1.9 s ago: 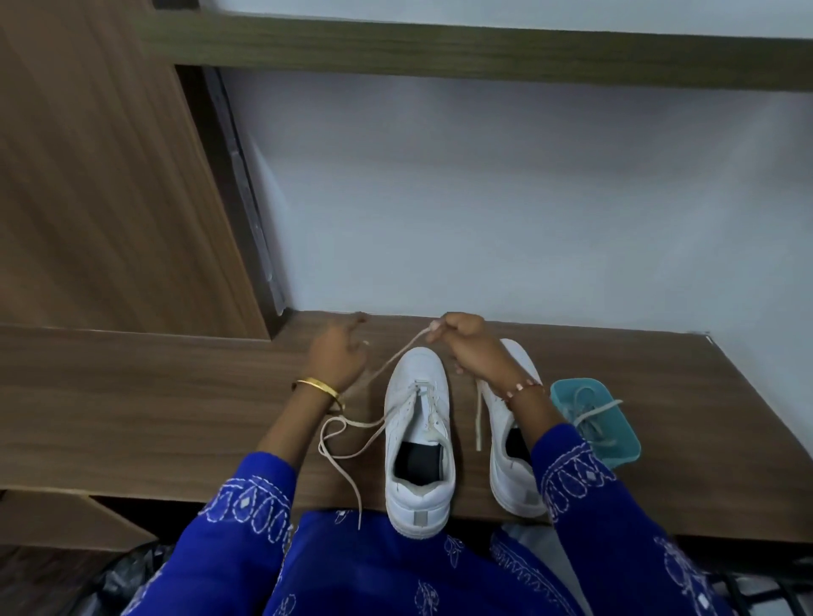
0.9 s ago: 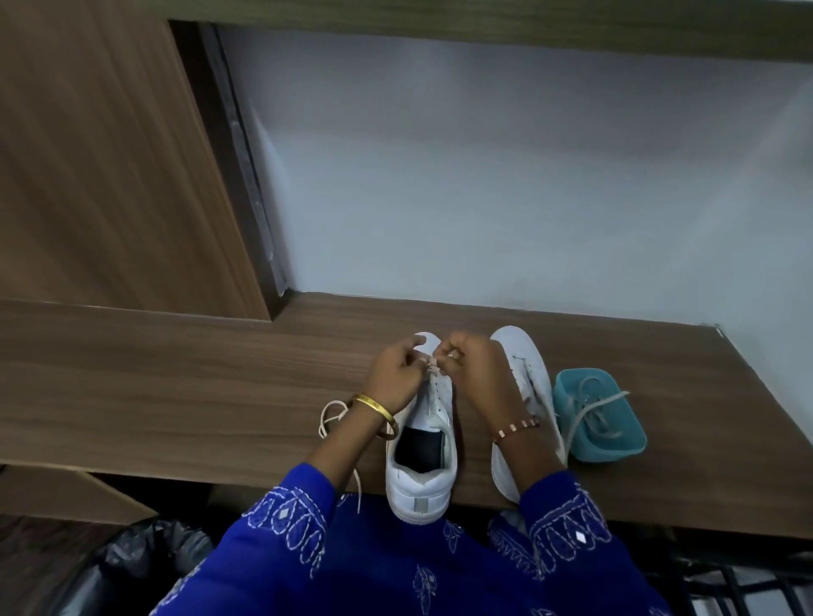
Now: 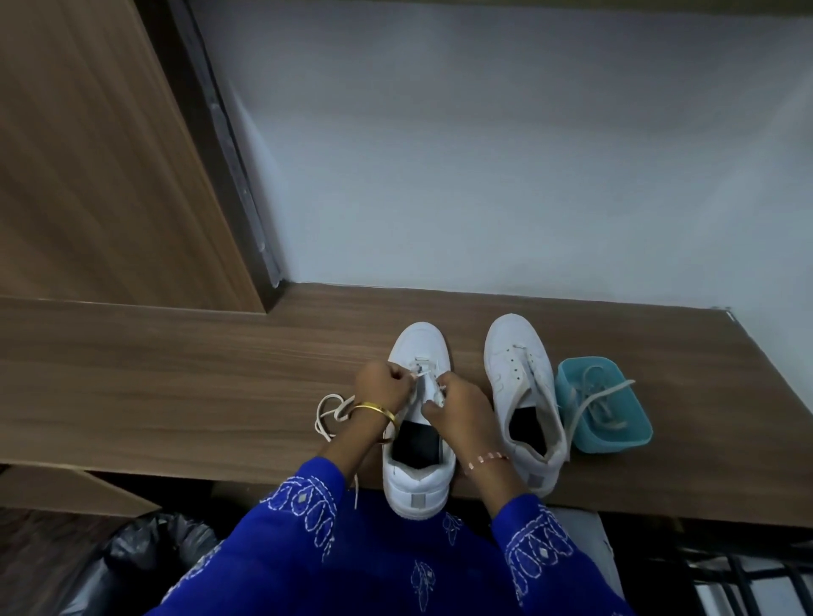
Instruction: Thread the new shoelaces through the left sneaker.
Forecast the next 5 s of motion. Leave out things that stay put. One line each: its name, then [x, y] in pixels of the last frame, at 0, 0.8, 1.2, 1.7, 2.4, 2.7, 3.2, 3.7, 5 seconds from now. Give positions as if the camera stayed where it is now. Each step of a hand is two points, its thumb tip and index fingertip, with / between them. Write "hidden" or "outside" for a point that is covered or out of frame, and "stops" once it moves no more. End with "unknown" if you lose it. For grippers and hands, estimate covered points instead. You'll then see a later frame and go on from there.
off-white shoelace: [381, 394] [376, 392] [377, 391] [376, 391] [378, 391] [378, 390] [381, 391] [431, 374] [412, 372]
left hand: [408, 376]/[411, 390] [431, 371]/[422, 373] [428, 379]/[432, 390] [426, 381]/[428, 388] [427, 381]/[426, 387] [422, 378]/[427, 378] [422, 378]/[428, 380] [431, 397]/[412, 387] [408, 408]/[399, 381]
right hand: [430, 397]/[437, 389] [448, 395]/[441, 387] [451, 398]/[440, 382] [452, 397]/[442, 379] [449, 397]/[440, 370] [449, 395]/[438, 367] [447, 376]/[442, 378] [520, 323]/[512, 315] [446, 377]/[447, 385]

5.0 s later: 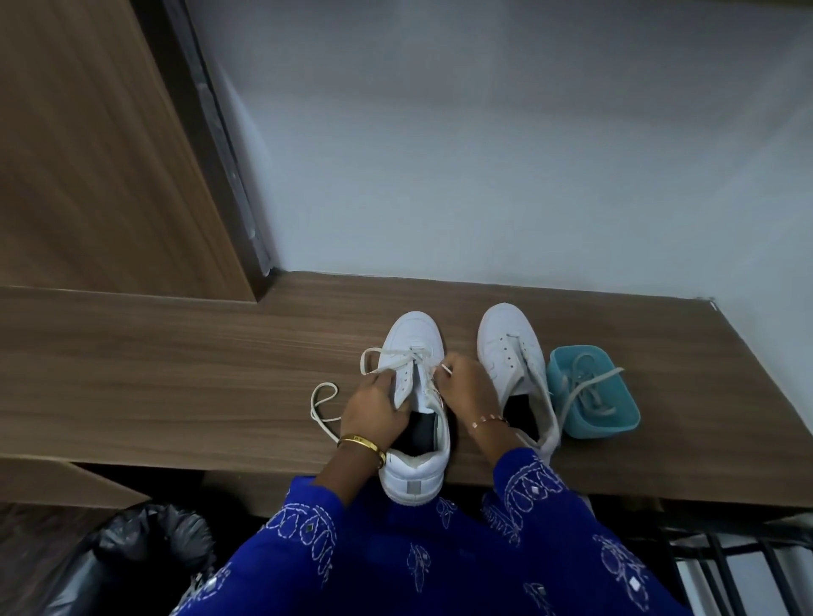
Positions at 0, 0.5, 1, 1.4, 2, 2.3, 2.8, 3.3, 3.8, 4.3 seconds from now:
off-white shoelace: [406, 361] [423, 360] [441, 357] [427, 360] [444, 361] [439, 362] [409, 364] [407, 362] [408, 368] [370, 377]
left hand: [403, 397]/[394, 370] [404, 397]/[397, 372] [405, 395]/[398, 371] [402, 395]/[394, 371] [397, 389]/[393, 373] [405, 383]/[398, 378] [385, 379]/[394, 374] [388, 373]/[397, 366] [394, 372]/[394, 376] [277, 379]/[285, 368]
right hand: [441, 366]/[442, 373] [455, 336]/[465, 310] [511, 308]/[503, 311] [439, 362]/[435, 340] [465, 355]/[462, 342] [455, 353]/[442, 348] [416, 371]/[408, 373] [413, 368]/[406, 382] [419, 374]/[413, 367] [415, 389]/[432, 397]

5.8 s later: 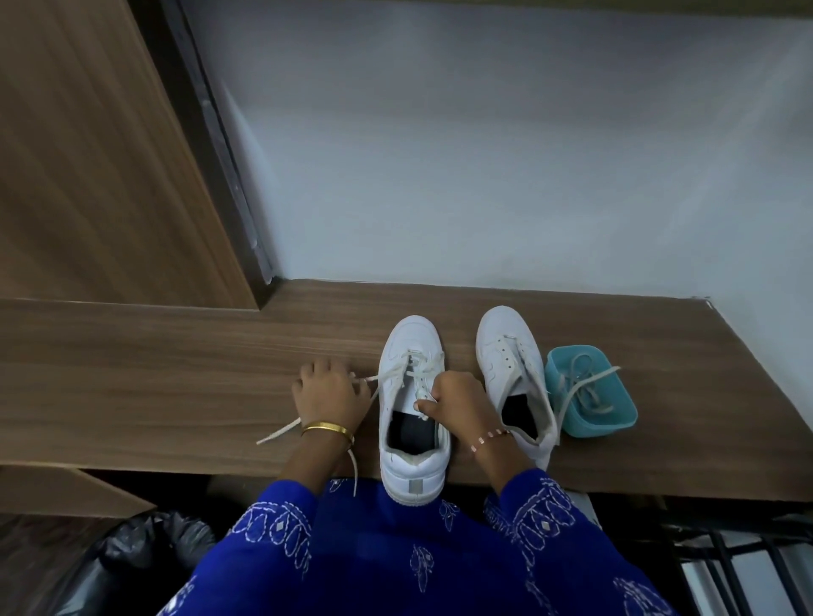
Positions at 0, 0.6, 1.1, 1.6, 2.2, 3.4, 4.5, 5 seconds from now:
off-white shoelace: [367, 380] [368, 391] [350, 400] [355, 404] [356, 409] [384, 356] [384, 379] [381, 379]
left hand: [357, 377]/[338, 367] [392, 377]/[390, 381] [297, 374]/[305, 382] [388, 376]/[374, 385] [384, 378]/[383, 403] [368, 269]/[382, 285] [417, 343]/[425, 354] [412, 345]/[425, 340]
right hand: [418, 400]/[445, 400] [419, 399]/[444, 403] [419, 400]/[444, 405] [420, 398]/[441, 404] [423, 400]/[446, 407] [404, 313]/[400, 271] [441, 342]/[441, 341] [437, 349]/[427, 338]

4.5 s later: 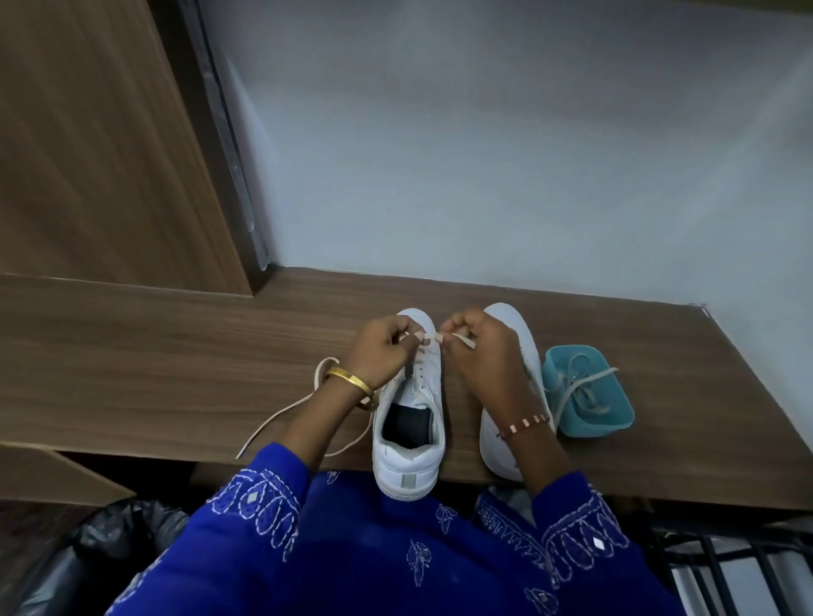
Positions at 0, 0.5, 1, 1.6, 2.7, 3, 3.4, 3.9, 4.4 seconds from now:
off-white shoelace: [381, 368] [378, 368] [377, 368] [345, 379] [339, 402] [337, 400] [336, 400] [355, 391] [407, 364]
left hand: [416, 333]/[424, 344] [411, 334]/[425, 331] [409, 334]/[433, 324] [401, 349]/[397, 371] [414, 371]/[423, 378] [410, 374]/[423, 380] [407, 378]/[422, 374] [411, 366]/[414, 370] [398, 394]/[384, 379]
right hand: [441, 333]/[441, 332] [437, 339]/[427, 327] [452, 326]/[447, 317] [424, 395]/[422, 369] [439, 388]/[430, 371] [437, 386]/[429, 371] [438, 381]/[431, 374] [441, 363]/[434, 366] [531, 292]/[533, 294]

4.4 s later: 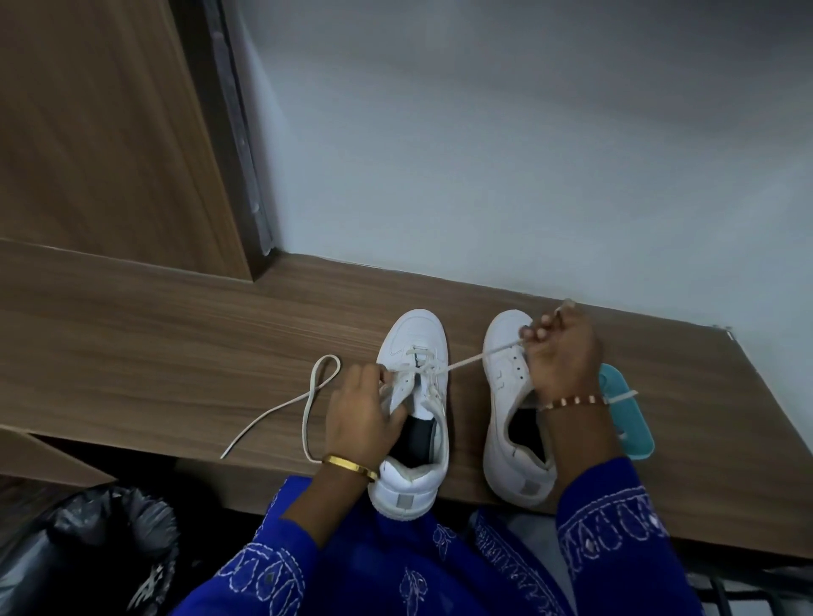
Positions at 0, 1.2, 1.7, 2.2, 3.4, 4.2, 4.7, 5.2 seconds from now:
off-white shoelace: [413, 371] [413, 371] [431, 373] [414, 376] [397, 377] [346, 391] stops
left hand: [401, 402]/[387, 385] [396, 392]/[391, 382] [407, 394]/[398, 383] [401, 377]/[400, 377] [397, 380]/[403, 379] [262, 363]/[270, 359] [391, 379]/[391, 381] [301, 356]/[301, 356]
right hand: [556, 304]/[560, 307] [453, 365]/[449, 372] [488, 334]/[487, 327] [445, 379]/[429, 374] [417, 373]/[415, 373] [421, 408]/[453, 417] [414, 408]/[441, 408] [418, 410]/[441, 413]

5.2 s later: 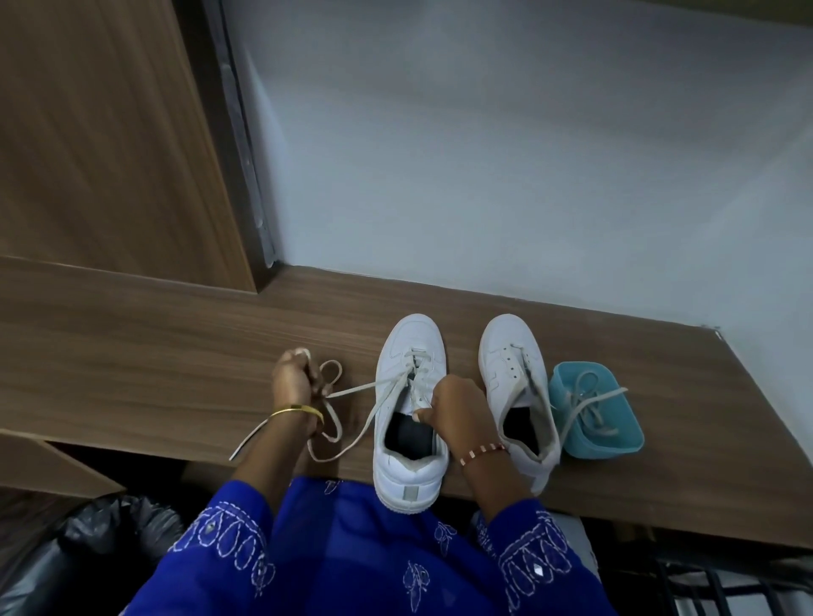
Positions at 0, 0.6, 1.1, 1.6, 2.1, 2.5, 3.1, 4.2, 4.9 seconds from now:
off-white shoelace: [344, 396] [336, 396] [336, 399] [334, 399] [352, 380] [360, 383] [379, 377] [402, 387] [380, 396]
left hand: [304, 360]/[305, 360] [395, 377]/[391, 381] [384, 390]/[375, 411] [367, 392]/[365, 402] [362, 313]/[375, 321] [333, 305]/[340, 293] [334, 347]/[327, 346] [409, 361]/[431, 374] [408, 384]/[411, 407]
right hand: [416, 409]/[438, 411] [415, 408]/[436, 411] [422, 408]/[449, 410] [420, 407]/[444, 411] [402, 378]/[410, 368] [365, 375]/[369, 388] [456, 339]/[435, 343] [456, 352]/[449, 353] [423, 406]/[431, 394]

